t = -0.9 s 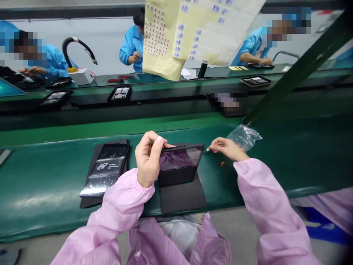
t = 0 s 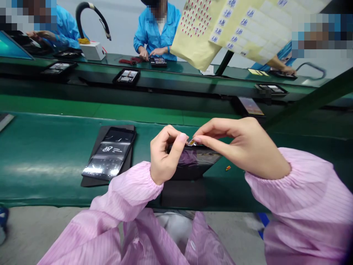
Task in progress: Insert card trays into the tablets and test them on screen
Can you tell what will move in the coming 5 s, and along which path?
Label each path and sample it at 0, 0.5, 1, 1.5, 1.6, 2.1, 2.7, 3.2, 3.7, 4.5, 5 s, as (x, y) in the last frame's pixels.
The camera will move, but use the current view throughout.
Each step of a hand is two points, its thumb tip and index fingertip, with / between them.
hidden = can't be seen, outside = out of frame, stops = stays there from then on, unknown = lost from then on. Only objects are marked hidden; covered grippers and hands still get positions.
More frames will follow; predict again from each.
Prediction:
black tablet with wrinkled screen film: (193, 160) (194, 159) (197, 155) (194, 154) (195, 154) (194, 154) (186, 154) (185, 152) (185, 153) stops
small white and multicolored card: (191, 141) (258, 139) (222, 159) (219, 155) (219, 155) (219, 155) (206, 148) (205, 148) (205, 149) stops
left hand: (184, 135)/(185, 143) (181, 126)/(183, 133) (178, 116)/(187, 124) (177, 112)/(185, 119) (177, 111)/(185, 119) (176, 110)/(184, 119) (167, 131)/(181, 134) (167, 133)/(182, 134) (168, 134)/(182, 135) stops
right hand: (192, 142)/(194, 145) (256, 140)/(255, 139) (224, 158)/(221, 157) (223, 154)/(221, 154) (223, 154)/(221, 154) (224, 155)/(221, 155) (211, 147)/(209, 148) (210, 147)/(209, 149) (209, 148)/(208, 150) stops

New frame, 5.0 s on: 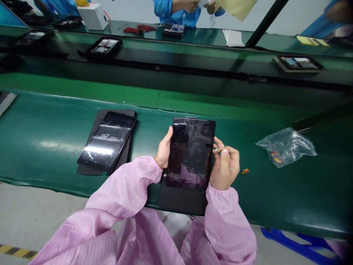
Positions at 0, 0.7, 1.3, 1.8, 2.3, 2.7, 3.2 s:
black tablet with wrinkled screen film: (191, 154) (191, 154) (191, 157) (191, 157) (189, 169) (181, 173) (190, 172)
black foam pad: (184, 190) (184, 190) (184, 190) (184, 190) (184, 190) (184, 190) (186, 173)
small white and multicolored card: (218, 150) (218, 147) (237, 155) (240, 157) stops
left hand: (172, 126)/(190, 128) (174, 127)/(190, 129) (173, 128)/(190, 130) (170, 129)/(184, 125) (171, 135)/(184, 134) (164, 156)/(153, 130) (191, 217)/(171, 165)
right hand: (224, 149)/(222, 151) (226, 147)/(224, 149) (244, 153)/(251, 151) (217, 156)/(209, 146) (210, 157)/(203, 151) (231, 178)/(233, 162) (199, 191)/(210, 173)

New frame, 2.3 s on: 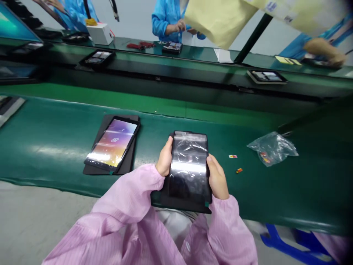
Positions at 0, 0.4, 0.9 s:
black foam pad: (186, 184) (186, 184) (187, 170)
left hand: (172, 137)/(184, 137) (168, 153)/(158, 131) (192, 212)/(173, 163)
right hand: (208, 156)/(201, 151) (226, 173)/(228, 160) (199, 188)/(208, 172)

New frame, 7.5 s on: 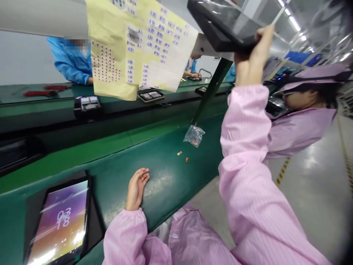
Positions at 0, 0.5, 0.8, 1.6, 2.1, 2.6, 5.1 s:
black tablet with wrinkled screen film: (229, 18) (235, 150) (220, 148) (211, 137) (211, 142) (213, 144) (214, 146)
black tablet with logo on screen film: (12, 154) (12, 154) (12, 154) (12, 154) hidden hidden outside
black foam pad: (227, 31) (233, 155) (216, 151) (210, 143) (209, 145) (210, 146) (212, 148)
black foam pad: (17, 159) (17, 159) (17, 159) (17, 159) hidden hidden outside
clear plastic bag of small cards: (194, 135) (198, 134) (186, 133) (182, 132) (182, 132) (181, 133) hidden
left hand: (143, 171)/(143, 170) (196, 151)/(197, 146) (196, 146)/(192, 140) (207, 143)/(200, 125) (203, 150)/(197, 131) (182, 135)/(170, 128) outside
right hand: (252, 22)/(247, 25) (247, 155)/(247, 150) (237, 147)/(237, 147) (209, 143)/(219, 133) (211, 139)/(220, 133) (196, 142)/(204, 133) unknown

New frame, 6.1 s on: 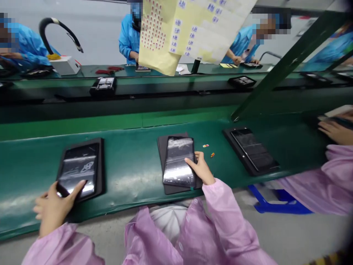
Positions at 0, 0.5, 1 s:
black tablet with logo on screen film: (79, 172) (98, 167) (98, 167)
black foam pad: (83, 172) (100, 168) (100, 168)
left hand: (91, 182)/(63, 182) (169, 157)/(159, 147) (171, 159)/(167, 149)
right hand: (185, 159)/(193, 153) (186, 160)/(192, 149) (184, 159)/(193, 146)

